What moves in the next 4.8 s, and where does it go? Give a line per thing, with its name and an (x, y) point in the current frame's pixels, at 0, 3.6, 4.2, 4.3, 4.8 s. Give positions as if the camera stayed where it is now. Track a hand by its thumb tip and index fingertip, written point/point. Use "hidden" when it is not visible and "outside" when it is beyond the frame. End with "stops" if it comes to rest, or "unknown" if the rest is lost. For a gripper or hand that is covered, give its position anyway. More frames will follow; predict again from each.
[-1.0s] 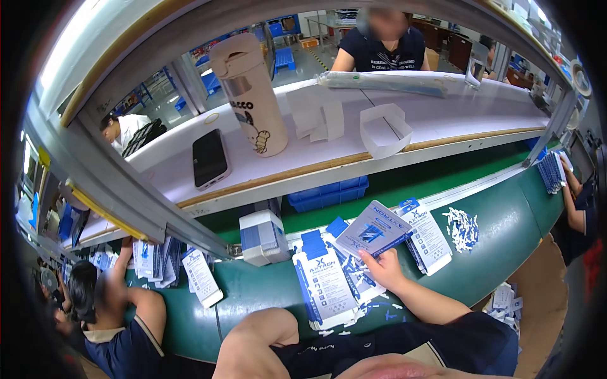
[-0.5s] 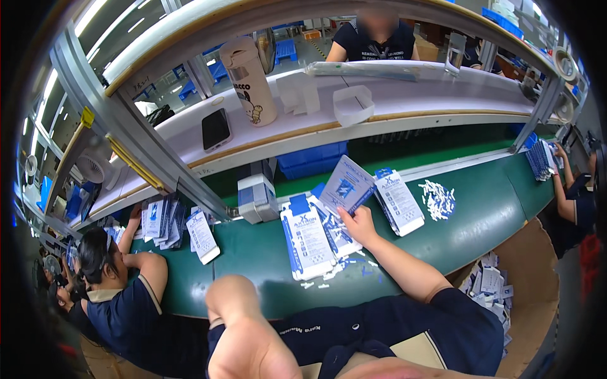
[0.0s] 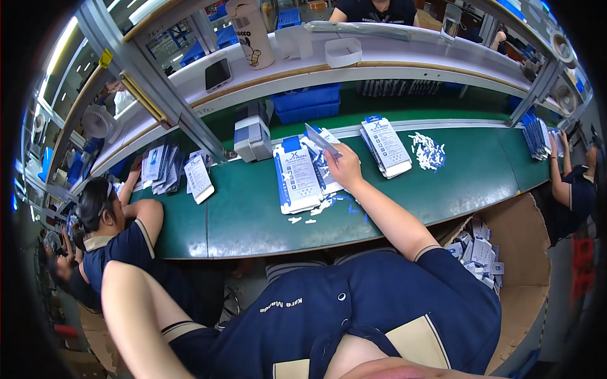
blue and white Axtron battery box: (322, 141) (319, 137) (319, 138) (318, 138) (334, 109)
right hand: (326, 153)/(326, 149) (327, 153)/(329, 150) (326, 153)/(328, 151) (325, 152)/(327, 151) (320, 132)/(320, 132)

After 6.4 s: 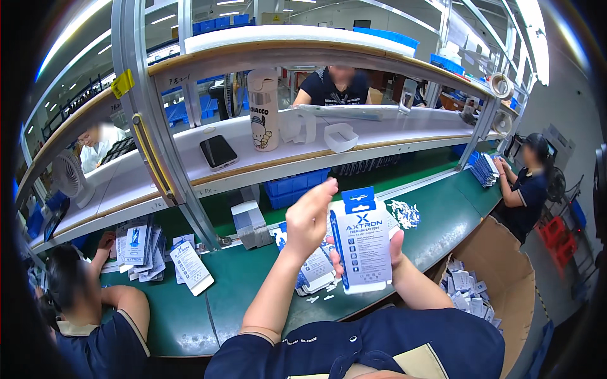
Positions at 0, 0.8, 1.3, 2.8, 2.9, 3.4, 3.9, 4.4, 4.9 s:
blue and white Axtron battery box: (362, 244) (347, 220) (363, 235) (362, 227) (361, 223) (359, 225) (365, 238) (364, 232) (365, 241)
left hand: (330, 203)/(334, 187) (328, 199)/(323, 214) (345, 210)/(345, 218) (361, 222)/(355, 222) (358, 221)/(353, 220) (357, 220)/(351, 215) (363, 226)/(361, 212) (358, 226)/(357, 217) (363, 227)/(363, 225)
right hand: (404, 235)/(332, 237) (355, 242)/(351, 242) (377, 233)/(375, 238) (373, 223)/(374, 204) (371, 220)/(371, 203) (372, 222)/(371, 209) (376, 227)/(375, 221) (371, 225)/(371, 220) (369, 232)/(368, 227)

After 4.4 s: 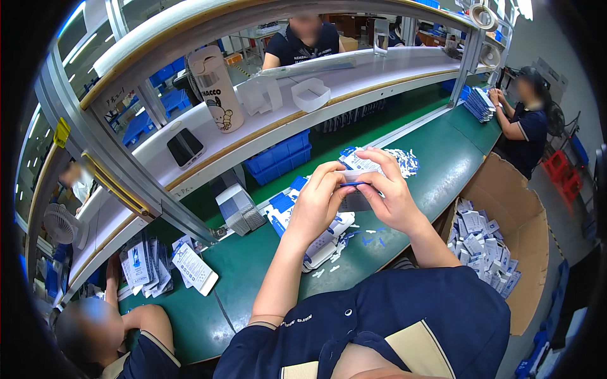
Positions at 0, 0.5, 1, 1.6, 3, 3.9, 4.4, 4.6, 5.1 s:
blue and white Axtron battery box: (355, 196) (359, 207) (360, 206) (360, 198) (345, 219) (352, 218) (358, 194) stops
left hand: (347, 190)/(344, 181) (352, 191)/(352, 189) (354, 201)/(348, 204) (354, 193)/(336, 164) (322, 181)/(320, 177) (353, 195)/(348, 186) (346, 184)/(332, 171) (344, 183)/(328, 171) (341, 180)/(325, 165)
right hand: (362, 187)/(360, 182) (361, 196)/(358, 191) (360, 211)/(363, 205) (378, 188)/(379, 158) (370, 176)/(363, 170) (381, 167)/(375, 179) (376, 171)/(372, 153) (365, 180)/(369, 150) (360, 181)/(370, 153)

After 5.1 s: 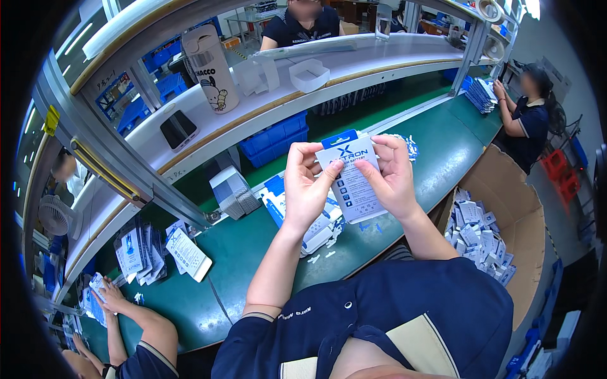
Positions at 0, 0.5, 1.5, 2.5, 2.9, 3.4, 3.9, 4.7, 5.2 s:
blue and white Axtron battery box: (354, 179) (348, 164) (353, 177) (367, 153) (358, 137) stops
blue and white Axtron battery box: (332, 207) (332, 207) (332, 207) (332, 207) (319, 183) (322, 153) (326, 152) (353, 164) (357, 169)
left hand: (339, 162)/(323, 147) (334, 159)/(327, 135) (342, 167)/(324, 148) (259, 140)/(273, 149) (256, 141)/(270, 150) (281, 141)/(281, 144) (329, 159)/(325, 140) (318, 165)/(320, 155) (326, 174)/(332, 162)
right hand: (359, 164)/(369, 136) (354, 175)/(357, 159) (368, 167)/(371, 128) (359, 163)/(366, 137) (333, 205)/(334, 165) (344, 168)/(341, 156) (342, 189)/(347, 153) (377, 172)/(364, 139) (379, 174)/(362, 144)

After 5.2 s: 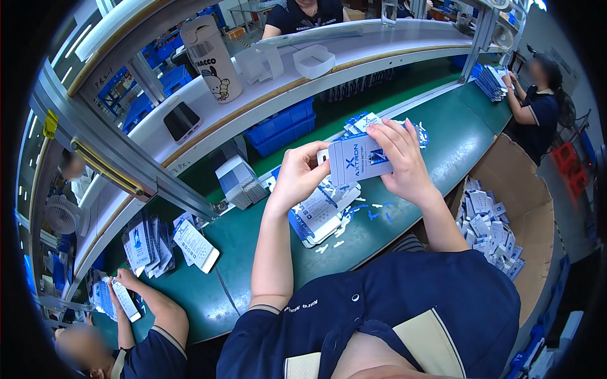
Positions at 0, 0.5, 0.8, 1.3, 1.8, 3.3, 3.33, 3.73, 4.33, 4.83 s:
blue and white Axtron battery box: (362, 157) (361, 160) (363, 158) (367, 157) (371, 144) (362, 139) (362, 139) (358, 143) (359, 166) (358, 179)
left hand: (333, 162)/(339, 150) (332, 165)/(333, 158) (333, 166)/(328, 166) (335, 159)/(335, 159) (356, 177)/(350, 166) (220, 341)/(359, 349) (220, 339)/(358, 348) (219, 321)/(358, 358) (335, 187)/(323, 163) (336, 171)/(335, 184)
right hand: (388, 162)/(370, 131) (391, 162)/(367, 135) (395, 162)/(373, 132) (382, 170)/(375, 130) (373, 177)/(378, 129) (379, 176)/(386, 127) (379, 176)/(386, 127) (378, 176)/(384, 127) (393, 186)/(359, 162) (377, 192)/(354, 185)

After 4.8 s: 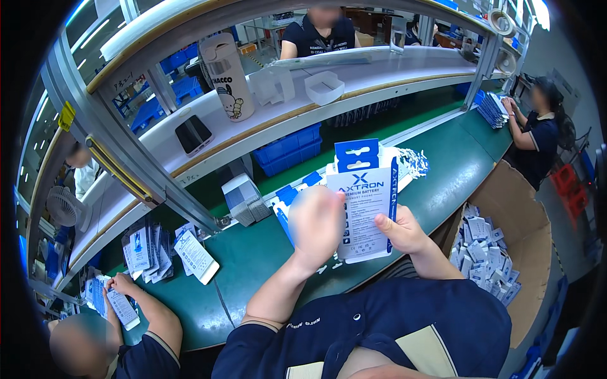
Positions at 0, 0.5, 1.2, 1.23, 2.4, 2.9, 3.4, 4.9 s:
blue and white Axtron battery box: (364, 206) (381, 195) (361, 210) (361, 209) (375, 229) (371, 230) (330, 201) (341, 170)
left hand: (341, 195)/(339, 207) (365, 204)/(359, 219) (352, 198)/(349, 175) (353, 199)/(350, 177) (367, 208)/(360, 203) (364, 204)/(359, 204) (312, 189)/(307, 185) (314, 172)/(309, 164)
right hand: (378, 217)/(356, 210) (411, 182)/(401, 176) (384, 198)/(395, 171) (384, 198)/(394, 172) (388, 204)/(388, 180) (379, 206)/(377, 180) (327, 185)/(312, 161) (344, 167)/(340, 139)

